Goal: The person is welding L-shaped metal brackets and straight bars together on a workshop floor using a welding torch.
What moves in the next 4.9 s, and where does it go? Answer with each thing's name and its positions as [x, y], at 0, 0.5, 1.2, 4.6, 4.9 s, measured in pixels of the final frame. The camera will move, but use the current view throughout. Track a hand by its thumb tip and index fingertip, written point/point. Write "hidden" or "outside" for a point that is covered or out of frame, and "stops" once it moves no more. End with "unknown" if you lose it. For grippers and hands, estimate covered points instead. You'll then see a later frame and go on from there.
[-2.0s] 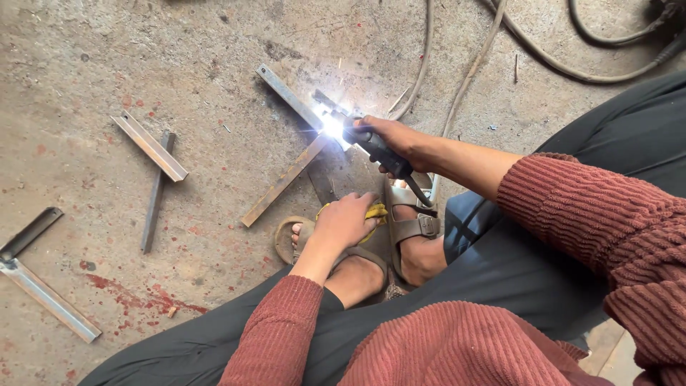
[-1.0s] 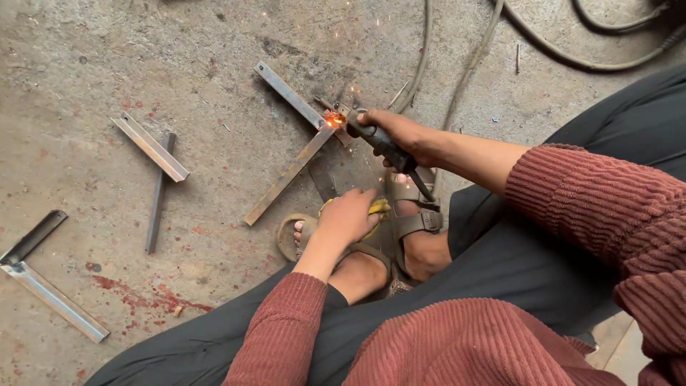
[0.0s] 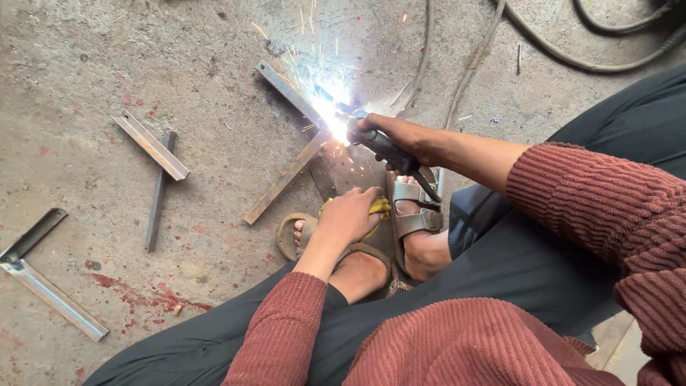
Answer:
black welding electrode holder: [375, 140] [380, 143] [382, 12] [307, 265] [307, 265]
yellow cloth: [378, 207] [379, 205] [370, 219] outside [227, 346]
left hand: [379, 217]/[376, 190] [379, 217]/[378, 189] [371, 228]/[369, 201] [236, 365]/[231, 357] [223, 314]/[226, 316]
right hand: [362, 123]/[359, 144] [361, 122]/[362, 142] [387, 44]/[381, 17] unknown

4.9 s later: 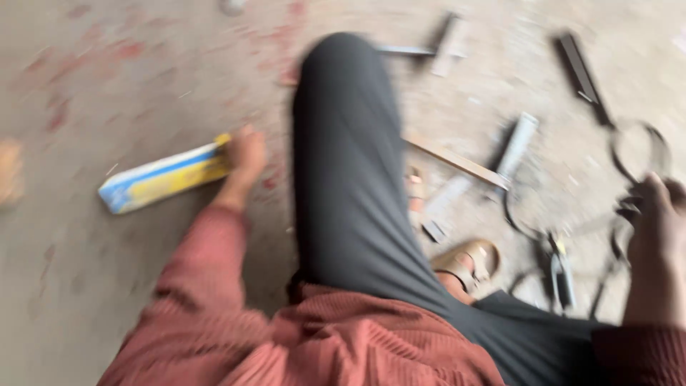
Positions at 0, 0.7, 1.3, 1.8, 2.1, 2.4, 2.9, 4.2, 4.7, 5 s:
black welding electrode holder: [560, 277] [548, 264] outside outside outside outside outside outside [638, 231] [588, 285]
yellow cloth: [222, 145] [291, 57] outside [669, 105] [643, 107] [622, 105] [614, 114] hidden [510, 132] [456, 140]
thin welding rod: hidden hidden outside outside [667, 104] [638, 100] [626, 103] hidden hidden [658, 277]
left hand: [260, 134]/[254, 136] [318, 59]/[312, 53] outside [665, 118]/[658, 95] [636, 106]/[635, 93] [629, 75]/[611, 86] [613, 90]/[604, 93] outside [491, 150]/[516, 126] [449, 145]/[457, 137]
right hand: [650, 179]/[648, 178] [511, 284]/[555, 279] outside [675, 271]/[653, 221] [649, 262]/[621, 223] [624, 255]/[599, 229] [619, 252]/[607, 229] outside [597, 244]/[661, 235] [582, 258]/[605, 250]

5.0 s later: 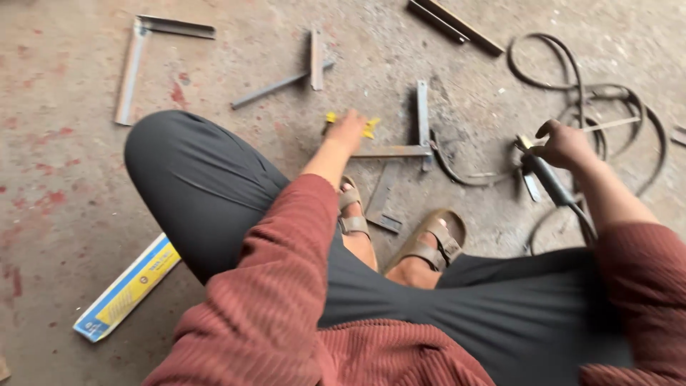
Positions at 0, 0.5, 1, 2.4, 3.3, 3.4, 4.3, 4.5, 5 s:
black welding electrode holder: [543, 174] [527, 161] stops
yellow cloth: [362, 127] [367, 142] [308, 110] [363, 179] [385, 178] [372, 169] [267, 96] [288, 122] [334, 160]
L-shaped metal bracket: [411, 151] [415, 133] [341, 20] [153, 27] stops
short angle iron with hole: [316, 59] [316, 59] [316, 59] [316, 59] [316, 59] [316, 59] [312, 42] [334, 65] [371, 115]
thin welding rod: [595, 128] [570, 117] stops
left hand: [359, 134]/[361, 124] [367, 150]/[365, 139] [313, 96]/[313, 91] [355, 189]/[353, 173] [373, 183]/[379, 177] [362, 173]/[369, 165] [309, 87]/[299, 86] [324, 107]/[321, 110] [370, 147]/[361, 148]
right hand: [526, 153]/[543, 133] [451, 214]/[443, 184] [439, 219]/[412, 182] [439, 155]/[441, 141] [435, 167]/[433, 157] [433, 192]/[425, 176] [411, 212]/[399, 193] [407, 205]/[397, 184] [395, 190]/[388, 171]

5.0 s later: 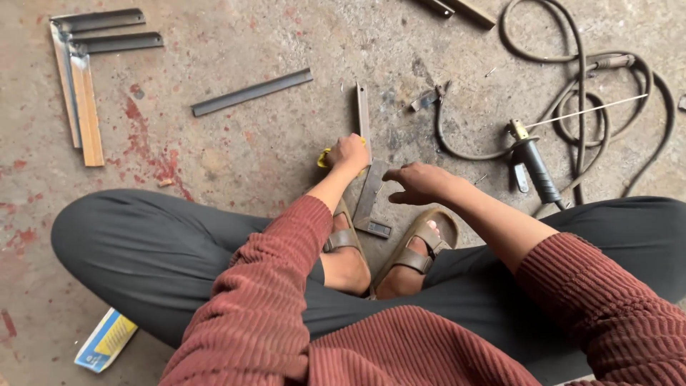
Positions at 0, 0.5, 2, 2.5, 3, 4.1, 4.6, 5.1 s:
yellow cloth: [327, 158] [353, 155] [402, 111] [339, 133] [325, 136] [322, 139] stops
short angle iron with hole: [362, 118] [365, 114] [353, 98] [344, 108] [326, 107] [317, 112] [315, 115] [312, 116]
long grey angle iron: [253, 92] [253, 92] [414, 99] [410, 167] [380, 151] [382, 144] stops
left hand: [366, 143]/[357, 143] [370, 133]/[353, 136] [410, 79]/[400, 88] [349, 110]/[333, 105] [328, 114]/[321, 110] [321, 117]/[311, 114] stops
right hand: [392, 201]/[385, 177] [402, 207]/[393, 183] [407, 146]/[424, 101] [424, 181]/[417, 157] [389, 159]/[381, 144] [386, 151]/[374, 139] stops

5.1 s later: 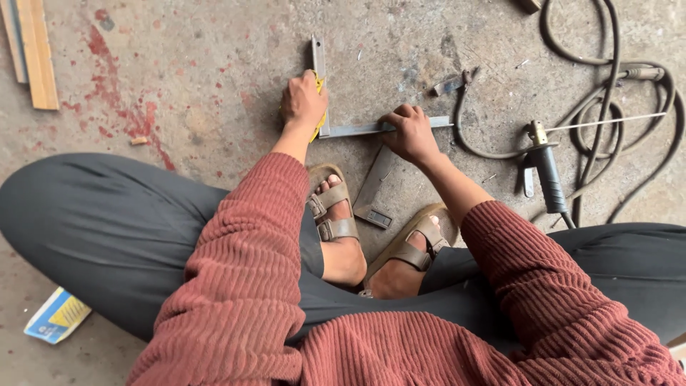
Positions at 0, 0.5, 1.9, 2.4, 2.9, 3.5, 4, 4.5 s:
black welding electrode holder: [547, 168] [547, 168] [547, 168] [547, 168] [545, 163] [541, 20] [545, 147] [512, 131]
yellow cloth: [318, 110] [317, 109] [401, 91] [401, 113] [361, 58] [237, 59] [333, 80] [339, 80]
short angle iron with hole: [320, 81] [322, 81] [329, 78] [329, 78] [315, 81] [318, 71] [334, 101] [330, 84]
thin welding rod: [603, 122] [603, 122] [603, 122] [603, 122] [605, 132] [552, 97] [488, 55] [476, 61]
metal ground clamp with cable: [454, 84] [461, 85] [455, 90] [451, 111] [428, 113] stops
left hand: [323, 86]/[313, 82] [323, 85]/[309, 83] [421, 112]/[430, 109] [420, 148]/[431, 130] [364, 50]/[359, 41] [229, 26]/[213, 29] [333, 71]/[321, 55] [337, 77]/[327, 74]
right hand: [387, 132]/[383, 116] [434, 103]/[446, 96] [476, 143]/[483, 134] [464, 163]/[473, 145] [541, 163]/[570, 154] [522, 19]/outside [546, 150]/[546, 131] [535, 128]/[520, 131]

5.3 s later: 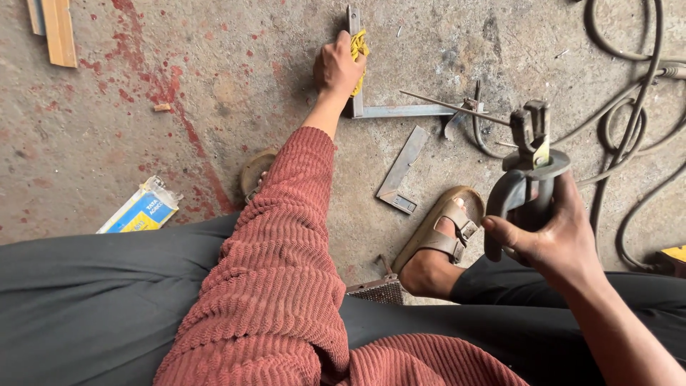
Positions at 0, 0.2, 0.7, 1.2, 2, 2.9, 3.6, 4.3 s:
black welding electrode holder: [530, 180] [525, 183] [510, 194] [499, 196] [472, 215] [445, 229] [442, 224] [471, 212]
thin welding rod: [456, 107] [451, 108] [438, 121] [438, 134] [408, 144] [379, 159] [382, 164] [419, 132]
right hand: [487, 223]/[523, 165] [482, 228]/[514, 167] [472, 239]/[501, 178] [461, 242]/[495, 183] [448, 263]/[479, 204] [431, 278]/[457, 214] [427, 277]/[448, 210] [445, 251]/[487, 206]

